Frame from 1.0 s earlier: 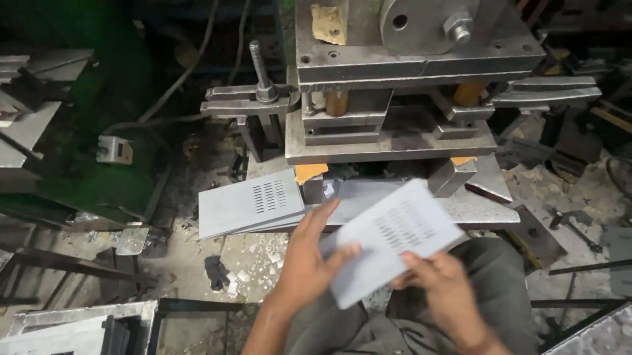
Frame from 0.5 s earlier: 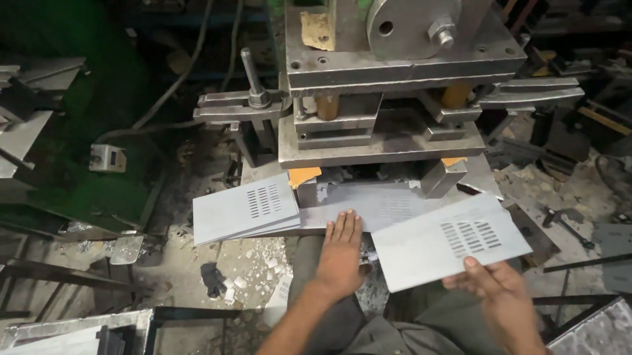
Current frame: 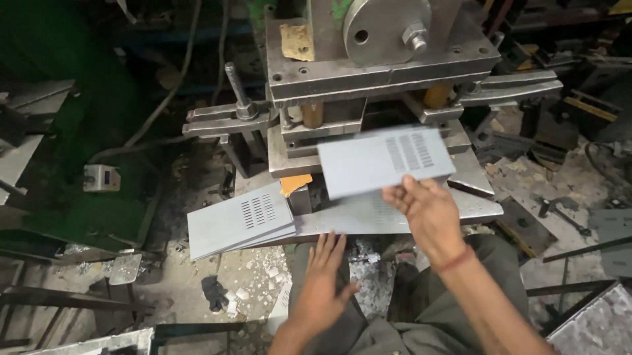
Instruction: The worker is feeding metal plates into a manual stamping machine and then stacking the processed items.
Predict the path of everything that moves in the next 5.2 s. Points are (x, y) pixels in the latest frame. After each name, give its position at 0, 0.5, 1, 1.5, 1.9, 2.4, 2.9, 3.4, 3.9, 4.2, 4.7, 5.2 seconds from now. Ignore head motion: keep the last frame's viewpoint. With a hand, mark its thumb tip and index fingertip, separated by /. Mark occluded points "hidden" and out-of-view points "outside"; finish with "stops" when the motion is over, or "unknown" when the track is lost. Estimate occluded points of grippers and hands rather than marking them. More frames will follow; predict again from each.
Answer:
grey slotted metal plate: (385, 162) (389, 113) (383, 112) (380, 117) (382, 119) (378, 211) (389, 211) (389, 211) (389, 211) (389, 211) (389, 211) hidden
grey slotted metal plate: (240, 220) (240, 220) (240, 220) (240, 220) (249, 215) (232, 214) (346, 231) (393, 117) (396, 107) (387, 110) (381, 119) (371, 216)
grey slotted metal plate: hidden hidden hidden hidden hidden (248, 216) (248, 216) (248, 216) (248, 216) (248, 216) (243, 216) (247, 255)
left hand: (356, 286)/(343, 235) (325, 328)/(313, 285) (322, 334)/(309, 293) (268, 255)/(260, 237) (248, 254)/(232, 198) (234, 258)/(212, 204) (358, 288)/(309, 217) (338, 302)/(304, 249) (336, 314)/(318, 263) (255, 244)/(245, 209) (228, 250)/(215, 200) (240, 309)/(213, 247)
right hand: (408, 179)/(400, 173) (394, 128)/(385, 123) (402, 127)/(391, 117) (392, 127)/(377, 125) (397, 122)/(381, 124) (396, 232)/(392, 236) (357, 260)/(350, 261) (394, 129)/(389, 127) (396, 124)/(386, 120) (390, 124)/(380, 119) (393, 126)/(378, 126) (395, 240)/(389, 240)

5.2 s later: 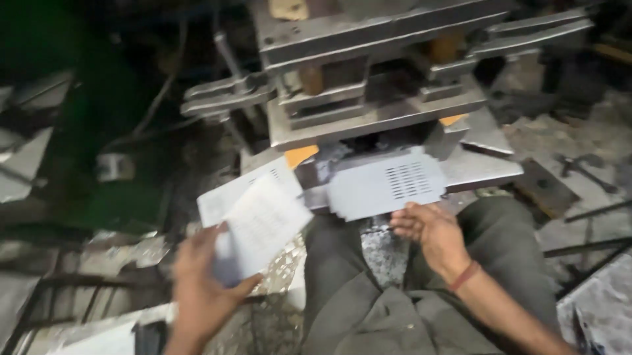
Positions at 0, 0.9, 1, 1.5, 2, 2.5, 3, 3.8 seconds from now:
grey slotted metal plate: (259, 230) (399, 130) (402, 110) (411, 65) (410, 72) (394, 74) (401, 178) (392, 182)
grey slotted metal plate: (233, 194) (233, 194) (233, 194) (233, 194) (233, 194) (240, 200) (262, 185) (415, 106)
left hand: (259, 282)/(228, 224) (354, 251)/(319, 199) (359, 259)/(332, 208) (360, 285)/(344, 239) (352, 284)/(341, 245) (266, 220)/(251, 168) (251, 224)/(238, 169) (351, 240)/(308, 186)
right hand: (412, 208)/(406, 208) (425, 148)/(414, 143) (423, 119)/(416, 123) (414, 85)/(403, 79) (413, 87)/(399, 83) (408, 83)/(394, 84) (425, 194)/(423, 202) (436, 128)/(424, 127)

